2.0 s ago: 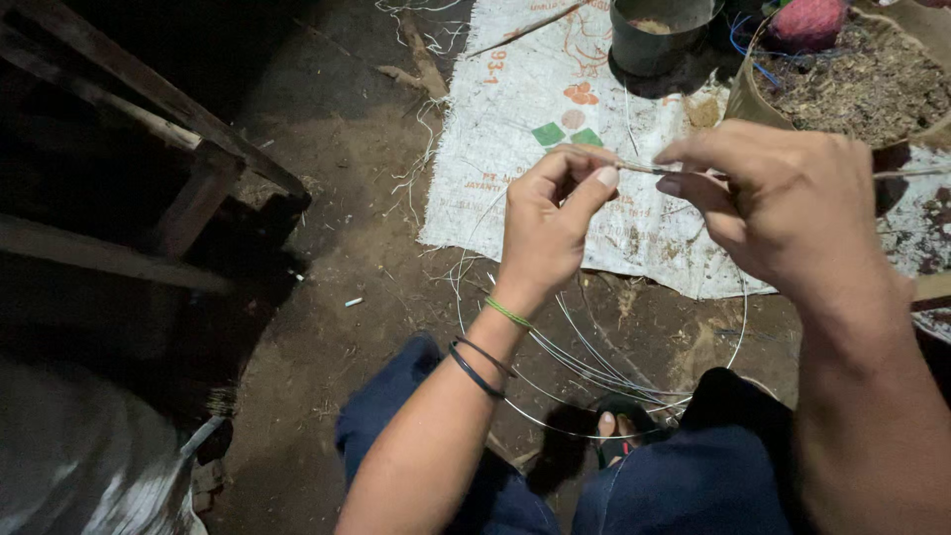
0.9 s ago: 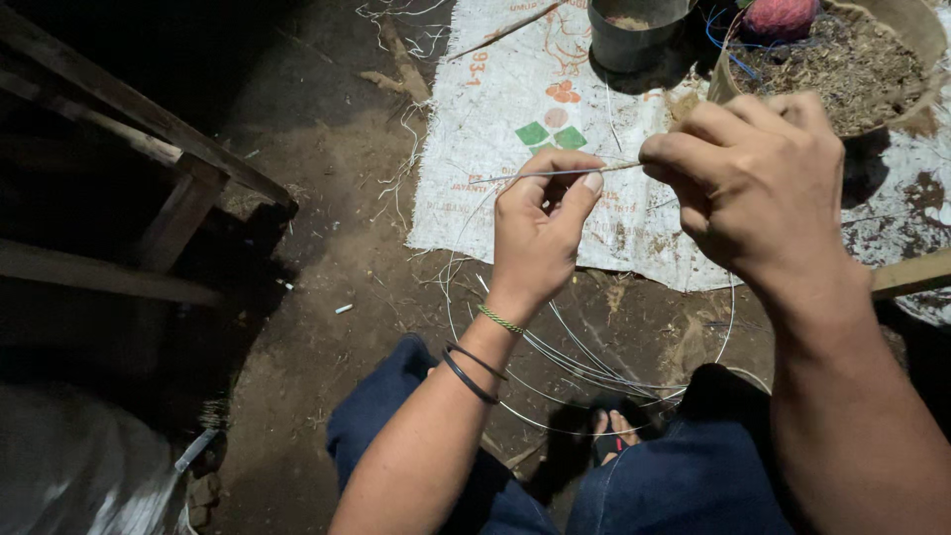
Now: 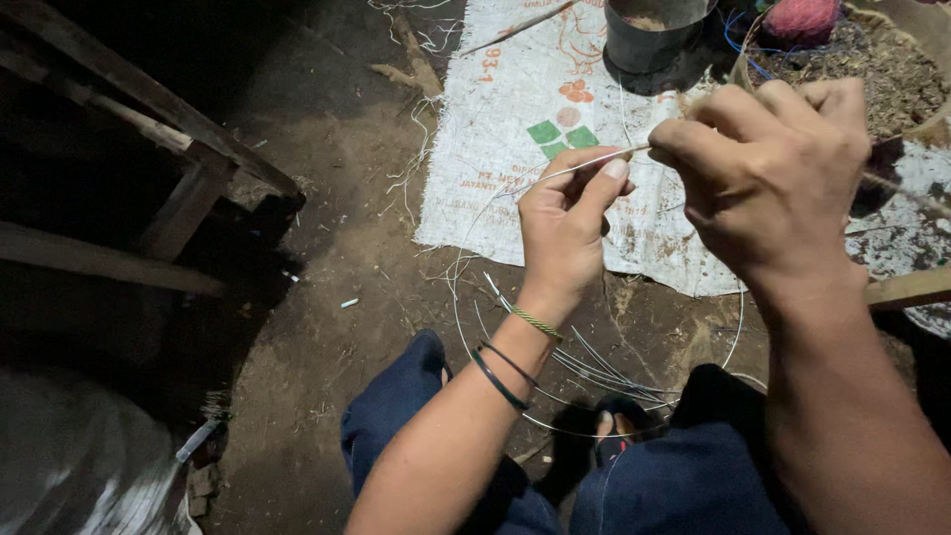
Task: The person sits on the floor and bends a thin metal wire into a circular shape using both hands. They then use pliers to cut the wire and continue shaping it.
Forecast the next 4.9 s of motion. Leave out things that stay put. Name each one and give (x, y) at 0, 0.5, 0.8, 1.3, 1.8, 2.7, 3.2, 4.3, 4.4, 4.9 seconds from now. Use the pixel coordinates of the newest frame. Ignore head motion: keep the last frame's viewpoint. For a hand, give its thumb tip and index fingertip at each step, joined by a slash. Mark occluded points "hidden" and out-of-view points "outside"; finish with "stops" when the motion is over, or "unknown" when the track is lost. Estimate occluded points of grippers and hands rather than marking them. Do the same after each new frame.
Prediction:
thin metal wire wrapped with brown twine: (623, 152) (623, 161) (625, 149) (626, 160) (632, 149) (639, 169) (641, 163) (641, 186) (642, 186) (654, 173)
left hand: (617, 165)/(620, 151) (609, 166)/(612, 164) (603, 165)/(608, 158) (607, 171)/(610, 162) (611, 170)/(619, 156) (620, 180)/(626, 172) (620, 176)/(625, 166) (621, 191)/(628, 181) stops
right hand: (667, 127)/(669, 139) (650, 190)/(659, 143) (658, 155)/(671, 138) (656, 164)/(663, 170) (670, 141)/(681, 135) (676, 169)/(685, 164) (706, 161)/(706, 156) (692, 236)/(698, 209) (682, 233)/(682, 200) (701, 185)/(715, 179)

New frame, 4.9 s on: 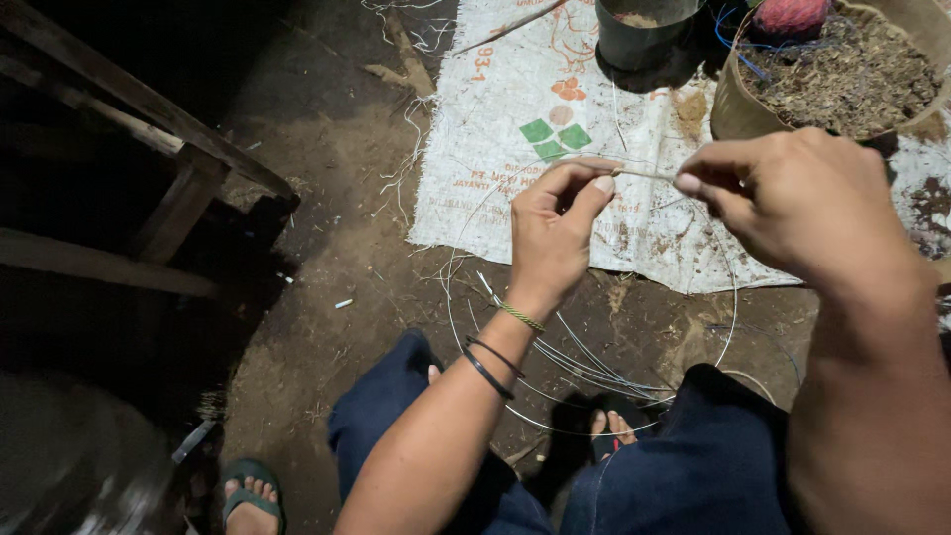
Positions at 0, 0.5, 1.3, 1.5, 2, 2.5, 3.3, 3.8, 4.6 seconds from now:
thin metal wire wrapped with brown twine: (635, 172) (641, 164) (643, 169) (643, 194) (650, 180) (657, 188) (666, 170) (658, 200) (672, 164)
left hand: (606, 185)/(613, 182) (610, 184)/(619, 169) (616, 189)/(624, 181) (616, 193)/(624, 188) (624, 198)/(634, 186) (619, 194)/(633, 186) (623, 201)/(641, 184) (615, 200)/(628, 195) (619, 201)/(635, 184)
right hand: (681, 183)/(695, 177) (688, 163)/(705, 146) (705, 158)/(717, 148) (689, 211)/(698, 197) (703, 176)/(723, 163) (737, 204)/(730, 193) (748, 157)/(743, 151) (736, 232)/(731, 232) (772, 159)/(772, 142)

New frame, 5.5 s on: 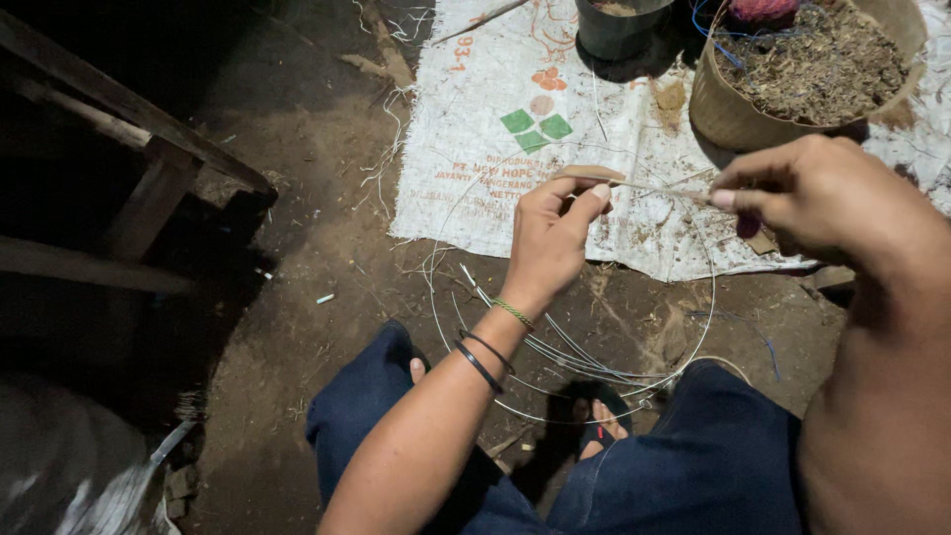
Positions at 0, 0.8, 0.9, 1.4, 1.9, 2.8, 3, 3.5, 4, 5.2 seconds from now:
thin metal wire wrapped with brown twine: (642, 187) (638, 205) (643, 191) (634, 195) (640, 178) (637, 199) (635, 194) (608, 192) (642, 173) (656, 175)
left hand: (602, 192)/(614, 178) (592, 186)/(606, 175) (589, 182)/(604, 168) (590, 181)/(607, 172) (592, 176)/(607, 165) (589, 200)/(605, 195) (586, 197)/(603, 192) (569, 200)/(586, 201) (610, 192)/(625, 186) (612, 204)/(633, 191)
right hand: (722, 202)/(720, 197) (724, 248)/(725, 238) (745, 244)/(728, 230) (726, 229)/(726, 238) (740, 196)/(721, 173) (702, 248)/(729, 189) (685, 222)/(707, 187) (660, 204)/(659, 190) (703, 160)/(699, 143) (735, 177)/(733, 156)

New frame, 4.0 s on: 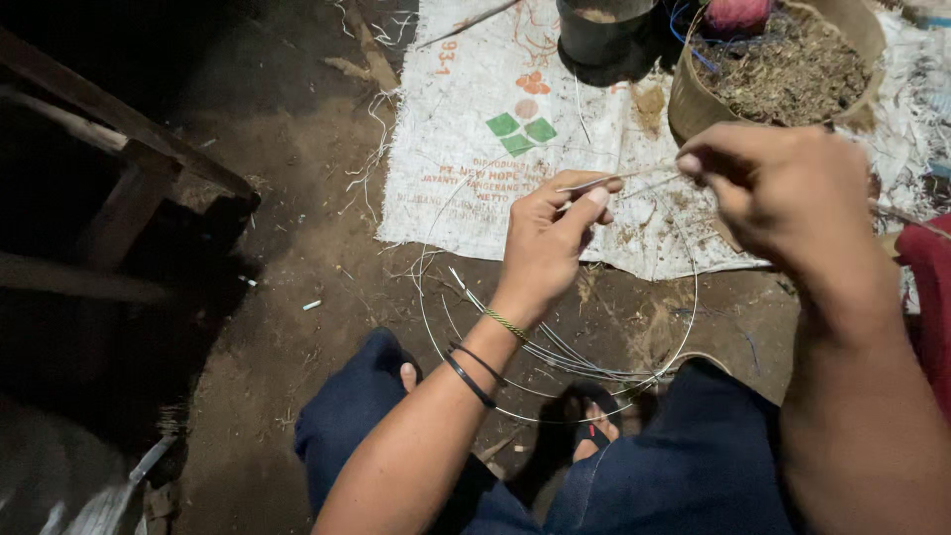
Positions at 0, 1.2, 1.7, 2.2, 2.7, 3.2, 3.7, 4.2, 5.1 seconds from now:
thin metal wire wrapped with brown twine: (633, 174) (647, 176) (619, 207) (628, 185) (642, 171) (643, 193) (636, 214) (632, 203) (630, 202)
left hand: (602, 193)/(616, 187) (605, 205)/(624, 192) (583, 204)/(600, 192) (594, 204)/(612, 190) (602, 208)/(621, 189) (603, 209)/(619, 202) (597, 204)/(613, 207) (595, 208)/(607, 202) (597, 198)/(615, 188)
right hand: (692, 161)/(687, 145) (722, 177)/(719, 158) (673, 257)/(665, 236) (675, 196)/(688, 181) (701, 163)/(704, 150) (738, 191)/(730, 181) (692, 251)/(697, 250) (677, 232)/(682, 220) (699, 254)/(685, 244)

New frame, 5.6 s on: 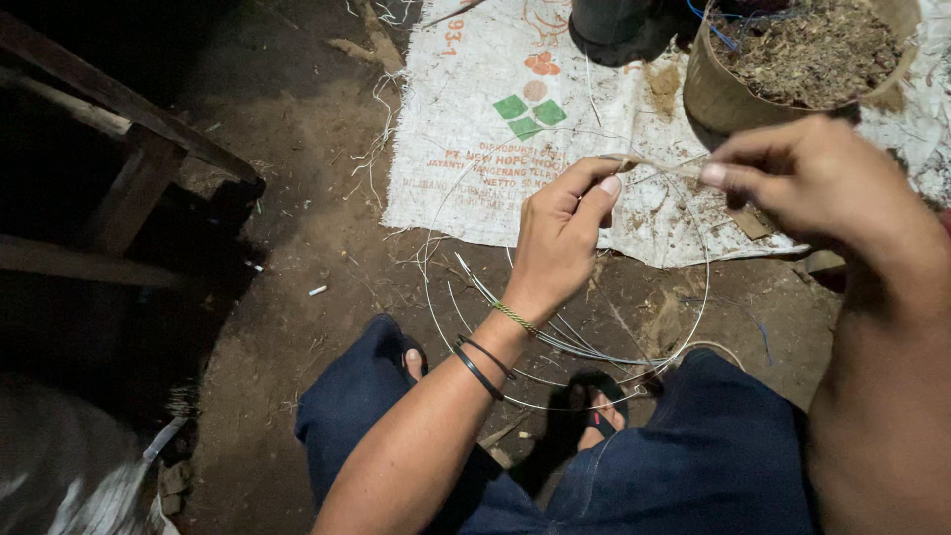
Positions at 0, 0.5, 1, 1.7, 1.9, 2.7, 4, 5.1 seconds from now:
thin metal wire wrapped with brown twine: (652, 165) (672, 144) (668, 169) (660, 206) (689, 165) (636, 181) (588, 182) (471, 264)
left hand: (610, 188)/(626, 169) (619, 187)/(640, 170) (612, 191)/(632, 182) (602, 202)/(618, 201) (627, 215)/(648, 204) (597, 187)/(615, 186) (558, 160)/(575, 157) (460, 259)/(455, 263)
right hand: (713, 180)/(713, 172) (745, 131)/(742, 124) (766, 169)/(746, 159) (741, 244)/(714, 228) (773, 130)/(783, 104) (682, 191)/(687, 200) (638, 244)/(625, 245) (930, 483)/(947, 465)

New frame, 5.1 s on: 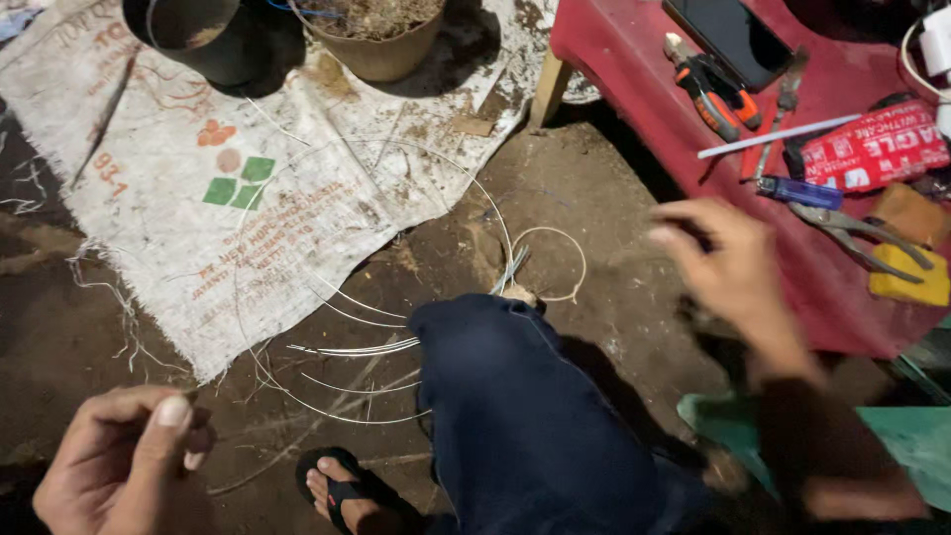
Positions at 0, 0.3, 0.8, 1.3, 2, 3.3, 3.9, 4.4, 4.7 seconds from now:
thin metal wire wrapped with brown twine: (193, 392) (220, 364) (280, 311) (243, 321) (196, 351) (217, 345) (234, 344) (244, 366) (225, 359)
gray metal pliers: (844, 227) (827, 223) hidden hidden (172, 364) (200, 360) (233, 366) (245, 393) (221, 396)
left hand: (173, 400)/(174, 406) (205, 372)/(209, 372) (269, 322)/(277, 323) (233, 333)/(243, 334) (190, 366)/(201, 361) (199, 360)/(205, 353) (225, 360)/(232, 361) (237, 379)/(238, 389) (220, 372)/(226, 376)
right hand: (653, 238)/(653, 216) (808, 247)/(844, 209) unknown

